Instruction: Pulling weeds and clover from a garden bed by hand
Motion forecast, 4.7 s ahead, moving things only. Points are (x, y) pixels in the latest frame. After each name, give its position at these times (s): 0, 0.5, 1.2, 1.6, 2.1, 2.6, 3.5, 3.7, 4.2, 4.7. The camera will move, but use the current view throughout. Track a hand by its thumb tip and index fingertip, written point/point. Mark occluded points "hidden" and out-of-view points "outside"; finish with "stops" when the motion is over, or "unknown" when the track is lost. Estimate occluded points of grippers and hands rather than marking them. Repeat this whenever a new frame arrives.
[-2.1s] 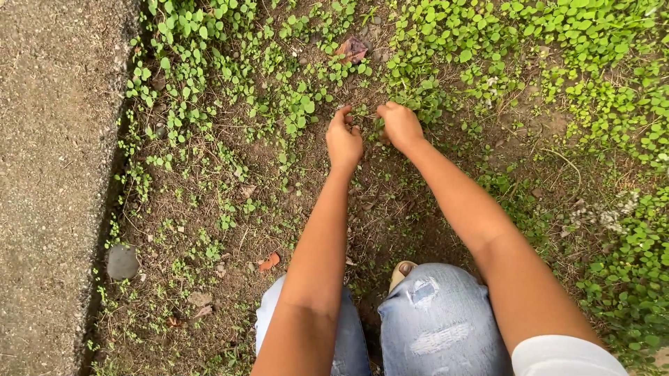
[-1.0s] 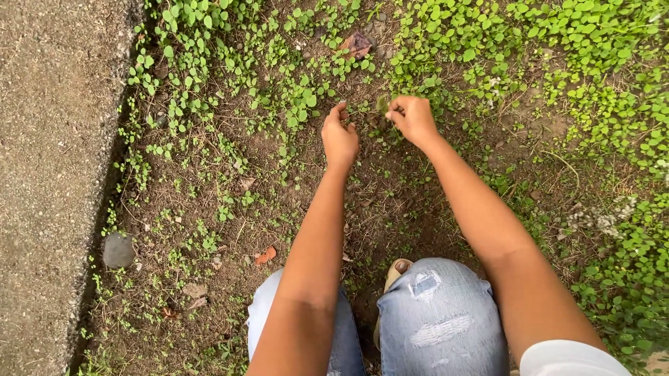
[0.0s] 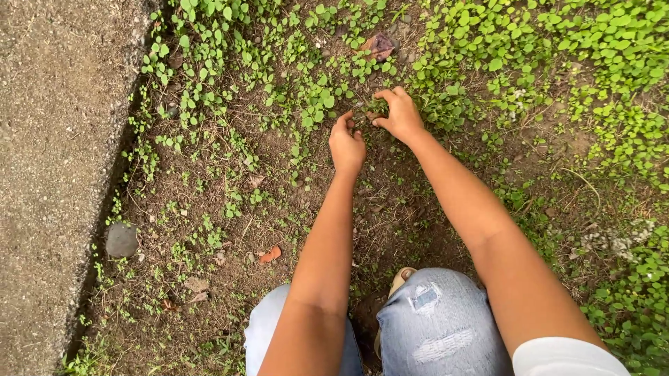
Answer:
small weed tuft: (375, 109) (420, 87) (541, 253) hidden hidden hidden hidden hidden hidden hidden
leafy weed sprigs: (443, 110) (443, 110) (443, 110) (443, 110) (464, 104) (454, 114) (480, 96) (513, 135) hidden hidden
left hand: (355, 133)/(350, 114) (364, 132)/(358, 113) (406, 139)/(404, 123) (405, 136)/(403, 120) (397, 132)/(393, 115) (403, 131)/(397, 115) (390, 134)/(385, 118) (415, 143)/(413, 128) (436, 146)/(435, 131) (416, 140)/(414, 125)
right hand: (375, 120)/(377, 97) (415, 86)/(417, 85) (520, 246)/(533, 220) (432, 120)/(444, 96) (450, 116)/(462, 108) (440, 123)/(447, 117) (452, 116)/(457, 117) (486, 151)/(494, 160) (466, 164)/(475, 156) (474, 143)/(469, 152)

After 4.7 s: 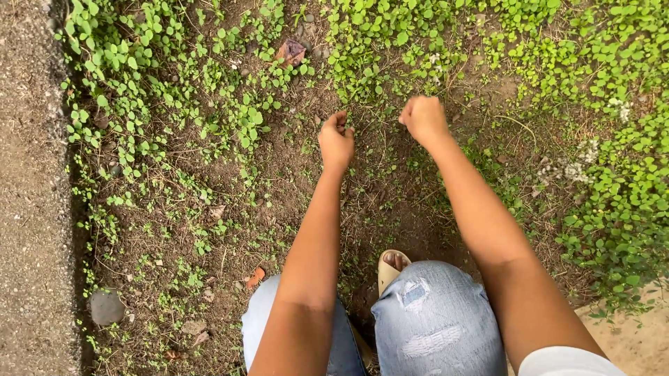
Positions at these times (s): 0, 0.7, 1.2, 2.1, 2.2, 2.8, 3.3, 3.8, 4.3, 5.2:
handful of light green weeds: hidden (370, 92) (369, 108) (379, 89) (383, 84) (370, 94) (353, 91) (345, 86) (356, 85) (340, 69)
left hand: (352, 128)/(345, 114) (349, 128)/(341, 114) (350, 129)/(343, 116) (339, 123)/(331, 110) (339, 123)/(331, 111) (335, 123)/(326, 111) (340, 121)/(332, 109) (331, 121)/(322, 110) (338, 119)/(329, 107) (330, 119)/(320, 107)
right hand: (406, 115)/(404, 125) (380, 101)/(382, 104) (376, 129)/(377, 120) (377, 95)/(379, 94) (377, 92)/(381, 90) (374, 102)/(373, 96) (363, 101)/(357, 91) (343, 85)/(345, 84) (352, 104)/(354, 79) (343, 82)/(336, 57)

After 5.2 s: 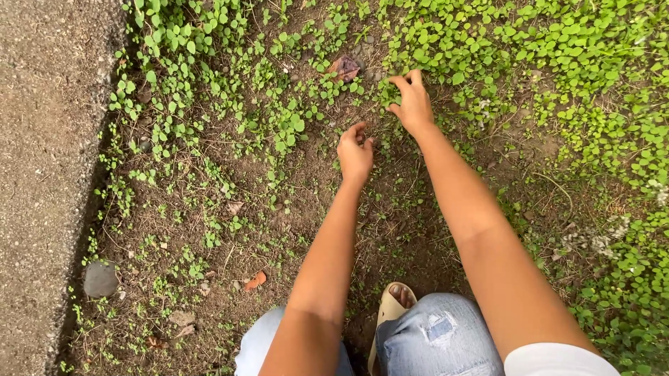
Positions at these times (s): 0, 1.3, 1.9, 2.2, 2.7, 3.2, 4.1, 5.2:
handful of light green weeds: (391, 94) (462, 168) hidden hidden hidden hidden hidden hidden
white-flowered weed: (484, 109) (484, 109) (484, 109) (511, 137) (501, 191) (479, 169) stops
bunch of tiny seedlings: hidden hidden hidden hidden hidden hidden (416, 143) (439, 133)
left hand: (370, 140)/(363, 126) (421, 161)/(416, 147) (414, 160)/(412, 147) (411, 158)/(408, 145) (410, 171)/(406, 159) (385, 156)/(379, 144) (381, 157)/(374, 143) (396, 161)/(390, 147)
right hand: (392, 107)/(390, 82) (453, 172)/(460, 163) (499, 170)/(522, 155) (547, 188)/(553, 193) (522, 246)/(531, 226) (436, 144)/(440, 134) (416, 135)/(418, 134) (438, 130)/(441, 127)

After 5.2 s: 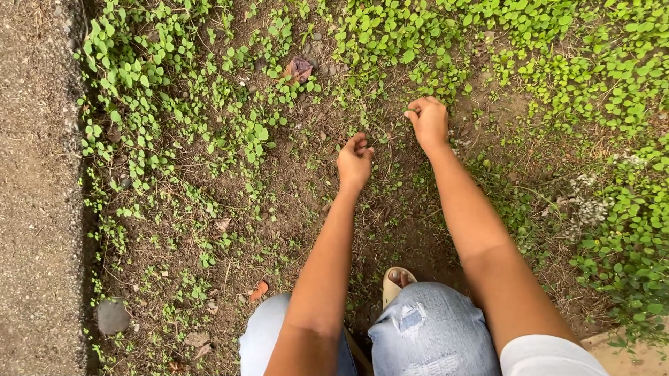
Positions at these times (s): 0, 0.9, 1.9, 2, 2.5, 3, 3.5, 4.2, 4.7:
bunch of tiny seedlings: (409, 113) (362, 116) (369, 136) (367, 138) (359, 135) (336, 148) (383, 141) (365, 180) (335, 194)
left hand: (372, 149)/(364, 137) (343, 151)/(334, 141) (341, 155)/(333, 145) (343, 155)/(333, 145) (331, 159)/(322, 149) (329, 158)/(320, 148) (355, 160)/(349, 147) (350, 178)/(349, 171) (312, 190)/(317, 183)
right hand: (407, 110)/(410, 106) (365, 116)/(363, 115) (367, 132)/(367, 130) (366, 140)/(366, 136) (362, 134)/(363, 135) (341, 149)/(338, 145) (383, 147)/(388, 142) (365, 185)/(365, 176) (336, 199)/(336, 193)

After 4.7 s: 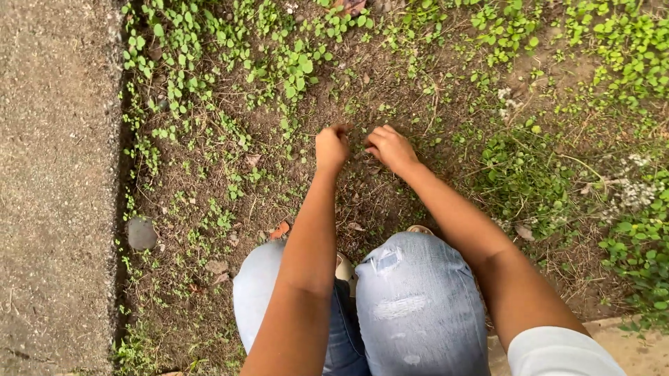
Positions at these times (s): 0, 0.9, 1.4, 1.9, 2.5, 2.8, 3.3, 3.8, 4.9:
bunch of tiny seedlings: (368, 145) (407, 155) (419, 146) (420, 140) (530, 160) hidden hidden hidden hidden
round-leaved clover bunch: (298, 70) (298, 70) (298, 70) (298, 70) (298, 70) (298, 70) (298, 70) (294, 71) (277, 36)
left hand: (346, 137)/(351, 131) (370, 134)/(373, 128) (381, 138)/(385, 132) (394, 126)/(396, 119) (383, 120)/(393, 114) (351, 85)/(353, 77) (274, 91)/(271, 78) (272, 99)/(274, 97) (254, 88)/(252, 64)
right hand: (368, 151)/(370, 144) (410, 160)/(408, 158) (421, 146)/(419, 146) (419, 144)/(422, 140) (519, 165)/(535, 148) (407, 68)/(410, 66) (319, 90)/(319, 74) (307, 69)/(307, 68) (282, 45)/(284, 42)

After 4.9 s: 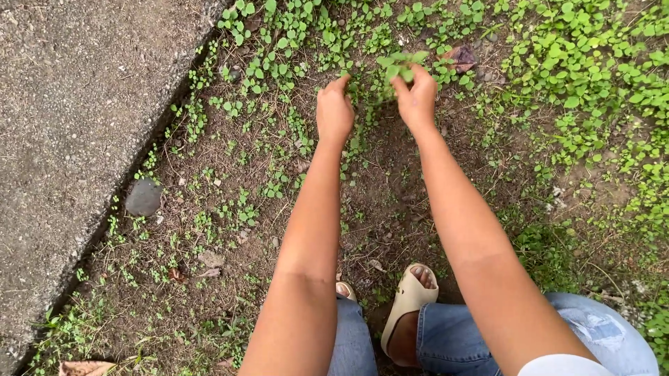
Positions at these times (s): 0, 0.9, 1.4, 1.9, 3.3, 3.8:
round-leaved clover bunch: (400, 66) (387, 90) (428, 96) (387, 88) (419, 79) (374, 88)
left hand: (339, 99)/(347, 76) (347, 96)/(355, 85) (361, 115)/(371, 95) (354, 97)/(364, 71) (366, 99)/(373, 77) (360, 98)/(365, 76)
right hand: (392, 74)/(394, 71) (371, 95)/(373, 93) (421, 107)/(427, 99) (400, 97)/(395, 88) (413, 92)/(422, 75) (389, 99)/(383, 87)

